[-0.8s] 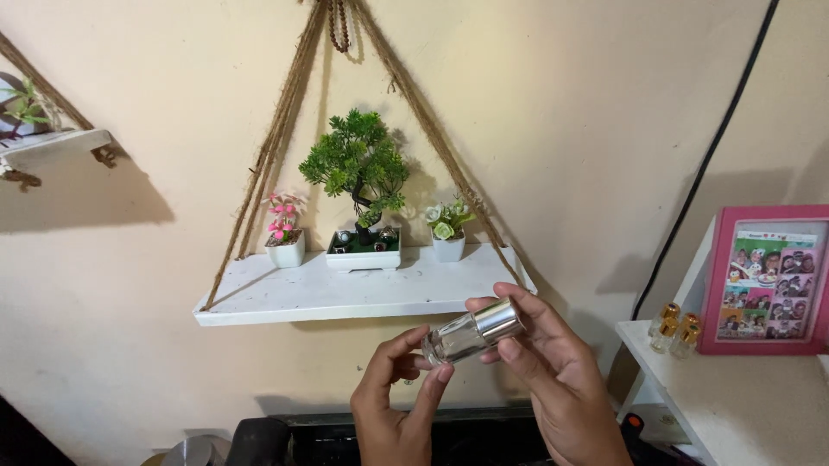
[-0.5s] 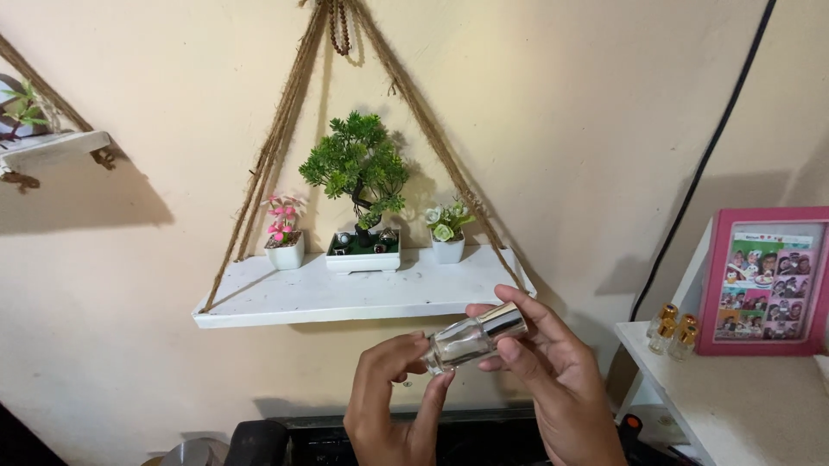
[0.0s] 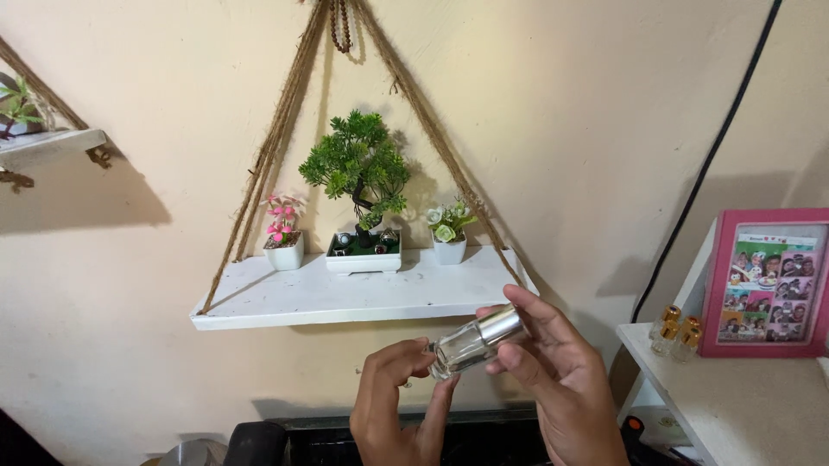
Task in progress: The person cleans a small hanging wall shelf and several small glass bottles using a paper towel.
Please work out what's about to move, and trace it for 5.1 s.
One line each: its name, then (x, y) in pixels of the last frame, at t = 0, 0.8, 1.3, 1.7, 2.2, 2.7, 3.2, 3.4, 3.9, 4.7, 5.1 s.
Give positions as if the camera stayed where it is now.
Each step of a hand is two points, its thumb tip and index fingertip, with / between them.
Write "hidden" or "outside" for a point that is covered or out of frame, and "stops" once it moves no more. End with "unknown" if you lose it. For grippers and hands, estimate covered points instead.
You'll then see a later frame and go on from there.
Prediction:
clear glass bottle with silver cap: (475, 342) (464, 350) (483, 340) (486, 341) (508, 347) (619, 354) (731, 367) (693, 351) (655, 323) (670, 305) (668, 305)
left hand: (452, 378)/(427, 353) (445, 375)/(421, 339) (463, 379)/(461, 350) (437, 363)/(478, 354) (481, 374)/(497, 354) (614, 389)/(602, 351) (724, 390)/(701, 361) (694, 376)/(670, 348) (657, 344)/(637, 323) (665, 323)/(649, 300) (656, 332)/(640, 304)
right hand: (505, 344)/(508, 293) (484, 367)/(495, 317) (521, 328)/(511, 295) (507, 334)/(495, 307) (514, 345)/(507, 324) (612, 356)/(615, 346) (723, 382)/(733, 358) (726, 379)/(730, 356) (743, 378)/(740, 357) stops

